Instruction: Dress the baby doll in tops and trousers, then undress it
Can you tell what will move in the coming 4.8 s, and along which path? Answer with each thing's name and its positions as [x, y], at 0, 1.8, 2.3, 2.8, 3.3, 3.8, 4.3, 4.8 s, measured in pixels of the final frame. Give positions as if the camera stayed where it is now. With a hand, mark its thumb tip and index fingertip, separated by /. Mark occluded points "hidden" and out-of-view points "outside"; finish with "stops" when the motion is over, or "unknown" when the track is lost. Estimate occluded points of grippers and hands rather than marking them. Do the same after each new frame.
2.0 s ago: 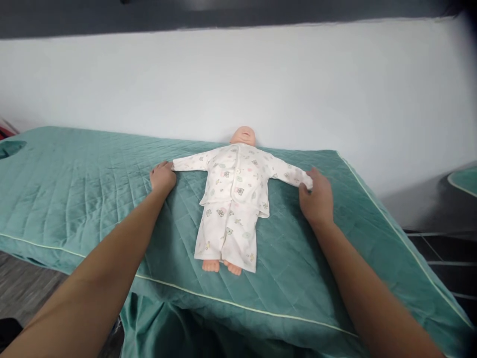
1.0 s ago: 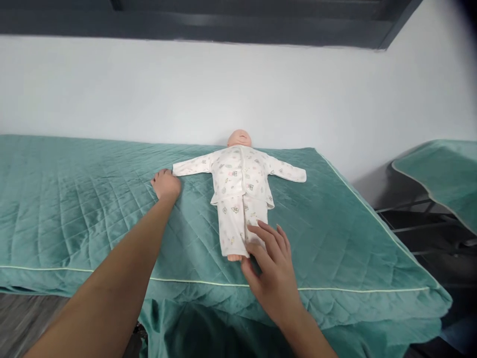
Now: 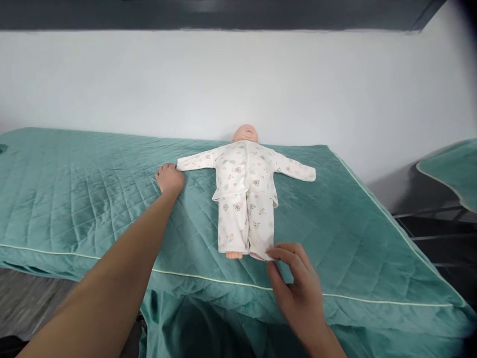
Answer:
white baby garment with teal print: hidden hidden outside [294, 252] [338, 208] stops

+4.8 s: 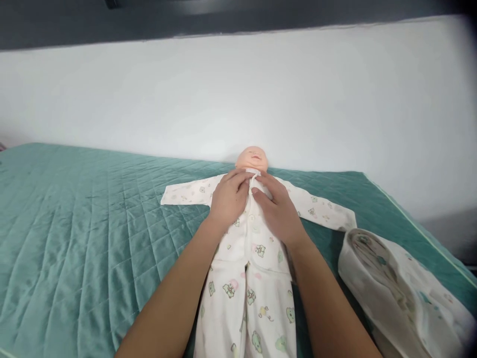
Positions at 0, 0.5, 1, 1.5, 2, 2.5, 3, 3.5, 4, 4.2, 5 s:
left hand: [246, 180]/[258, 177] [248, 190]/[256, 188] [251, 193]/[256, 192] [251, 201]/[256, 202] [248, 214]/[246, 212] [251, 222]/[249, 223] [246, 221]/[247, 223] [245, 221]/[247, 222] [247, 219]/[246, 221] [246, 220]/[248, 221] [252, 222]/[257, 202]
right hand: [255, 188]/[251, 177] [258, 207]/[256, 194] [257, 207]/[253, 195] [268, 204]/[263, 208] [263, 205]/[255, 213] [263, 205]/[255, 216] [257, 210]/[254, 225] [256, 210]/[256, 215] [251, 219]/[251, 224] [251, 220]/[250, 224] [252, 214]/[252, 219]

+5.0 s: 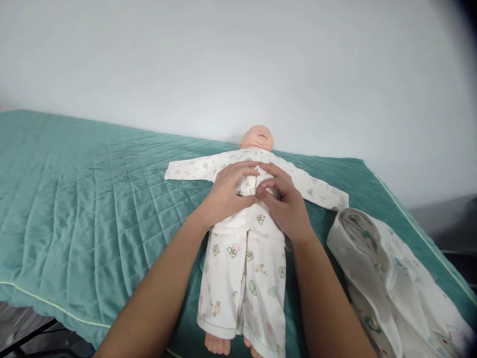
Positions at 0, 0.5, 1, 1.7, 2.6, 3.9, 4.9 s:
white printed button-up baby top: [253, 191] [252, 190] [259, 193] [253, 186] [250, 186] [250, 185] [226, 185]
left hand: [256, 196]/[263, 177] [257, 196]/[259, 186] [258, 192]/[252, 192] [232, 167]/[225, 170] [208, 167]/[216, 157] [204, 162]/[210, 156] [207, 164]/[209, 157]
right hand: [257, 188]/[257, 193] [259, 187]/[261, 190] [287, 175]/[290, 181] [279, 177]/[283, 174] [283, 180]/[298, 167] [283, 180]/[277, 160] [211, 166]/[210, 162]

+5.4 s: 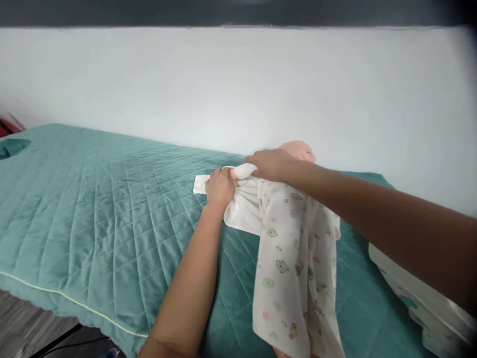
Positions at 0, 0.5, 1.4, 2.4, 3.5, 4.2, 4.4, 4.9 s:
baby doll: [297, 221] [299, 223] [283, 220] [275, 219] [267, 215] [262, 211] [263, 214] [264, 219]
white printed button-up baby top: [250, 205] [251, 205] [285, 200] [314, 212] [317, 215] [313, 209] [315, 210] [322, 216]
left hand: [228, 176]/[232, 170] [226, 180]/[222, 168] [233, 182]/[234, 170] [324, 194]/[320, 194] [324, 189]/[318, 188] [304, 174]/[304, 170] [304, 177]/[304, 172] [310, 191]/[309, 183]
right hand: [254, 174]/[251, 170] [251, 175]/[250, 168] [327, 191]/[318, 180] [334, 192]/[331, 189] [338, 191]/[332, 190] [345, 193]/[339, 187] [345, 190]/[343, 188] [351, 190]/[348, 187]

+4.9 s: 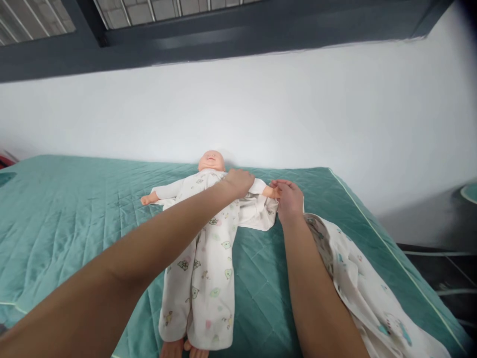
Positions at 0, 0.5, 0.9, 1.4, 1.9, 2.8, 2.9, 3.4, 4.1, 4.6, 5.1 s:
baby doll: [208, 219] [199, 211] stops
white printed button-up baby top: [255, 210] [219, 200] stops
white printed baby trousers: [202, 266] [202, 266] [192, 235] [191, 240] [192, 247] [191, 272] [193, 274] [195, 274] [193, 268] [194, 259] [192, 260]
left hand: [246, 189]/[248, 182] [196, 178]/[200, 173] [199, 180]/[198, 173] [200, 184]/[197, 180] [200, 190]/[200, 194] [193, 204]/[185, 213] [189, 210]/[179, 222] [186, 216]/[180, 226] [190, 206]/[186, 213] [194, 195]/[190, 203] [193, 200]/[188, 206]
right hand: [278, 184]/[278, 182] [263, 184]/[262, 180] [226, 186]/[228, 179] [217, 193]/[223, 175] [208, 204]/[214, 183] [213, 203]/[221, 207] [218, 203]/[224, 208] [225, 210]/[230, 213] [222, 205]/[223, 201] [222, 195]/[228, 198] [206, 213]/[217, 194]

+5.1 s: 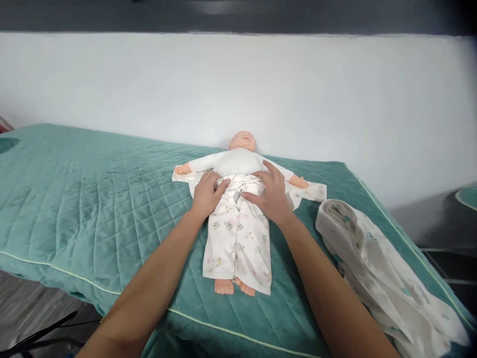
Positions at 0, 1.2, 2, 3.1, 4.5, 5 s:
white printed baby trousers: [238, 233] [239, 243] stops
left hand: [227, 180]/[221, 185] [228, 201]/[218, 211] [224, 199]/[217, 211] [221, 195]/[216, 209] stops
right hand: [241, 193]/[252, 177] [266, 204]/[265, 202] [260, 215]/[272, 229] [255, 210]/[263, 193] [252, 208]/[261, 184] [255, 208]/[259, 177]

